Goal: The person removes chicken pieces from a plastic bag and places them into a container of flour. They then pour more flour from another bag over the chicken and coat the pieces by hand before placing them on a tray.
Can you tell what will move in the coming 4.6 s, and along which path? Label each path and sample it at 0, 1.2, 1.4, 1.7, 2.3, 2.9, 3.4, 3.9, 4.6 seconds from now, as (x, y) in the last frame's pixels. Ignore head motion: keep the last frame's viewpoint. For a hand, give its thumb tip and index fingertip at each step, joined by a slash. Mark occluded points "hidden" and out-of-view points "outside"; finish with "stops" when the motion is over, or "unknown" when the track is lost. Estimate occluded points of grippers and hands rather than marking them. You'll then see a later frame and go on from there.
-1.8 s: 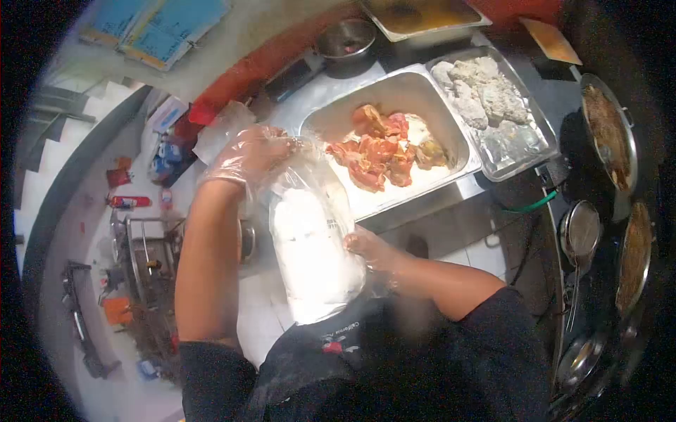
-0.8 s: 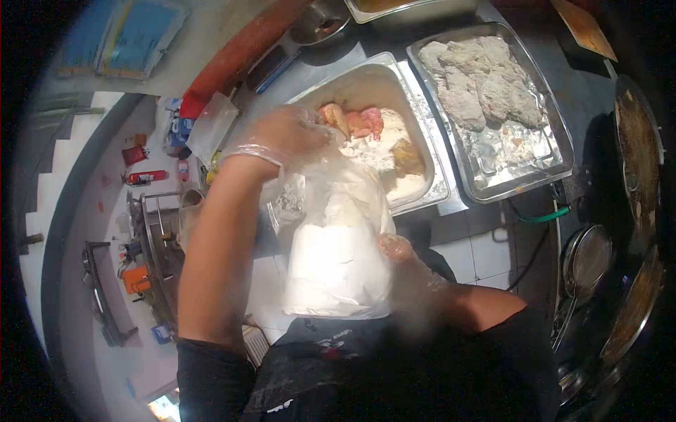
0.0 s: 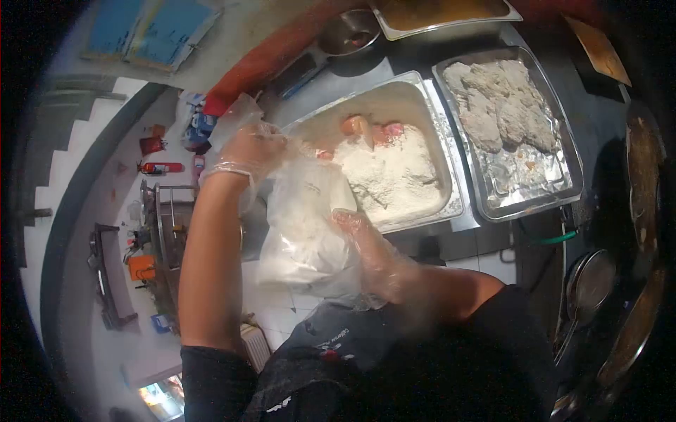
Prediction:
clear plastic bag of flour: (308, 227) (269, 201) (225, 179) (247, 167) (248, 178) stops
deep steel flour pan: (375, 156) (375, 156) (375, 156) (375, 156) (375, 156) (361, 165) (341, 164) stops
left hand: (284, 142)/(271, 138) (213, 147)/(214, 148) (170, 160)/(172, 159) (206, 163)/(206, 158) (305, 218)/(305, 169) (356, 187)/(339, 166) (362, 197)/(350, 167) (352, 160)/(336, 155) (355, 187)/(352, 163)
right hand: (332, 214)/(294, 228) (244, 228)/(267, 187) (212, 209)/(212, 175) (232, 190)/(233, 169) (390, 164)/(387, 135) (354, 189)/(367, 146) (361, 219)/(380, 182) (348, 179)/(373, 159) (368, 195)/(370, 180)

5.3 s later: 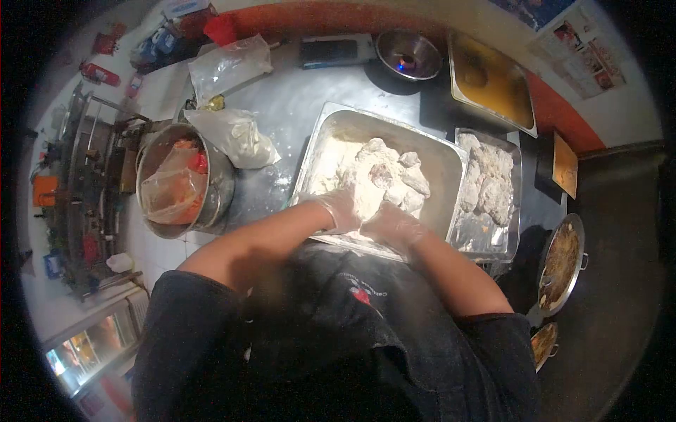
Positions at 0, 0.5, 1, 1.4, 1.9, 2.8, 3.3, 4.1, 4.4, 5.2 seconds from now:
left hand: (358, 222)/(348, 200) (380, 181)/(359, 154) (367, 198)/(343, 178) (362, 196)/(355, 164) (352, 226)/(338, 196) (377, 172)/(349, 167) (368, 208)/(355, 191) (377, 198)/(363, 178) (376, 226)/(374, 187) (387, 199)/(396, 176)
right hand: (366, 233)/(367, 221) (393, 201)/(406, 181) (385, 230)/(406, 206) (368, 222)/(379, 195) (368, 240)/(371, 237) (379, 184)/(385, 168) (366, 228)/(380, 209) (390, 213)/(396, 191) (406, 214)/(411, 212) (423, 200)/(427, 191)

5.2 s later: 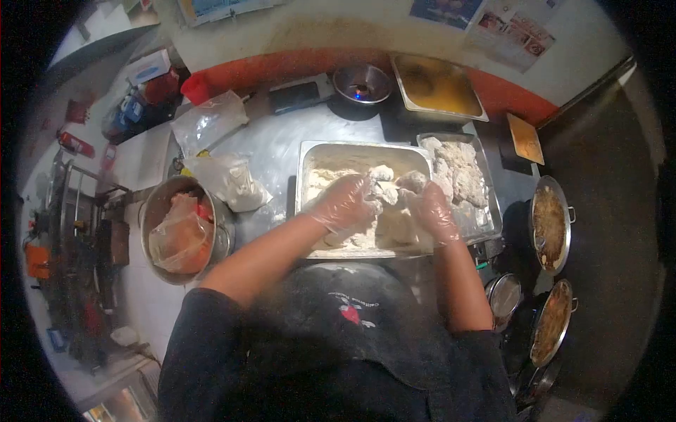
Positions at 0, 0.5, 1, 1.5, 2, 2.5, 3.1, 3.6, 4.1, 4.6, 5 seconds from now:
slender chicken piece: (412, 183) (420, 177) (427, 165) (418, 86) (417, 98) (421, 99) (388, 159) (348, 183) stops
chicken piece: hidden hidden hidden hidden hidden hidden hidden (413, 185) (413, 189) (418, 185) (431, 175)
left hand: (374, 203)/(376, 183) (353, 219)/(351, 176) (377, 247)/(359, 217) (391, 227)/(374, 202) (397, 219)/(376, 196) (391, 228)/(389, 201) (409, 222)/(403, 211) (383, 212)/(384, 205) (385, 224)/(371, 209) (382, 206)/(382, 170) (409, 186)/(402, 170)
right hand: (404, 195)/(405, 189) (419, 190)/(422, 182) (432, 166)/(436, 164) (425, 75)/(424, 82) (429, 89)/(427, 86) (430, 82)/(433, 83) (409, 145)/(406, 139) (422, 206)/(416, 197) (421, 198)/(422, 189) (427, 198)/(422, 192) (422, 190)/(422, 182)

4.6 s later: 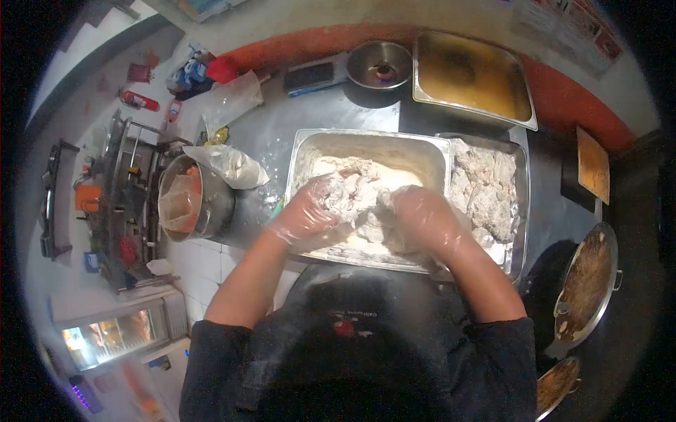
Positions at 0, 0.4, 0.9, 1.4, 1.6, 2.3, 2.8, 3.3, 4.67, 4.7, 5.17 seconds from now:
chicken piece: (386, 203) (396, 196) (417, 193) (449, 83) (460, 94) (455, 80) (351, 187) stops
chunky chicken piece: hidden hidden (372, 204) (372, 204) (372, 204) (372, 204) (379, 202) (386, 200) (383, 201) (383, 201) (424, 172)
left hand: (337, 219)/(347, 176) (362, 205)/(367, 181) (340, 237)/(332, 219) (345, 236)/(338, 225) (349, 235)/(342, 221) (354, 239)/(357, 215) (293, 238)/(301, 211) (314, 217)/(314, 198) (321, 203)/(311, 176) (319, 203)/(310, 177) (323, 222)/(321, 195)
right hand: (396, 222)/(396, 211) (380, 212)/(390, 201) (421, 198)/(427, 187) (440, 75)/(442, 70) (448, 90)/(456, 90) (448, 65)/(460, 68) (337, 188)/(338, 176) (373, 229)/(383, 217) (382, 199)/(389, 196) (382, 197)/(388, 194) (416, 172)/(422, 164)

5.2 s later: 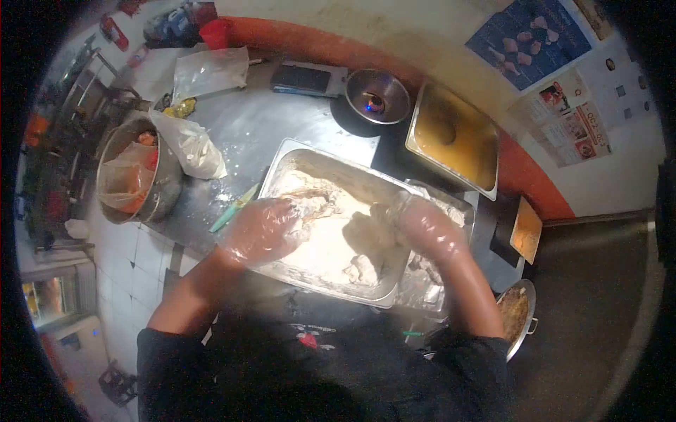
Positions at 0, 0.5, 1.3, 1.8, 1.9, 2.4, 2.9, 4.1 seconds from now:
chunky chicken piece: (393, 214) (437, 137) (440, 144) (333, 206) (316, 216) (304, 191) stops
chicken wing piece: (362, 270) (362, 270) (362, 270) (353, 269) (351, 269) (342, 268) (372, 269) (347, 255)
left hand: (295, 245)/(300, 217) (297, 235)/(300, 215) (295, 228)/(295, 216) (277, 198)/(281, 179) (282, 202)/(287, 182) (318, 247)/(337, 234) (335, 273)/(356, 263) (301, 222)/(309, 196)
right hand: (397, 219)/(400, 211) (435, 136)/(432, 139) (454, 130)/(453, 133) (332, 196)/(336, 181) (321, 214)/(322, 197) (332, 282)/(342, 275) (366, 278)/(378, 268) (335, 260)/(345, 261)

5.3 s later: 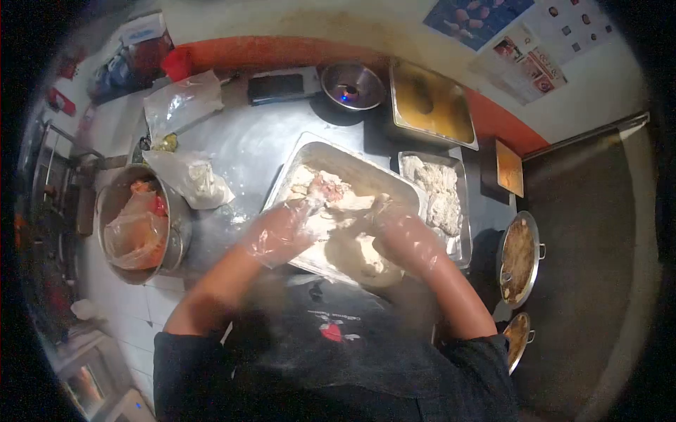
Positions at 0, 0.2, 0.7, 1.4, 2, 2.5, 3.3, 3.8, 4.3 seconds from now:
chicken wing piece: (370, 214) (369, 217) (386, 201) (431, 101) (423, 108) (435, 109) (320, 215) stops
left hand: (311, 235)/(311, 212) (309, 240)/(308, 220) (319, 245)/(307, 220) (308, 253)/(297, 227) (320, 247)/(309, 224) (319, 245)/(308, 214) (317, 239)/(301, 202) (314, 253)/(296, 219) (338, 262)/(313, 266)
right hand: (374, 230)/(373, 225) (382, 218)/(383, 209) (388, 208)/(388, 204) (425, 96)/(425, 100) (426, 97)/(428, 93) (427, 97)/(434, 101) (359, 232)/(358, 219) (353, 261)/(348, 252) (356, 253)/(357, 251)

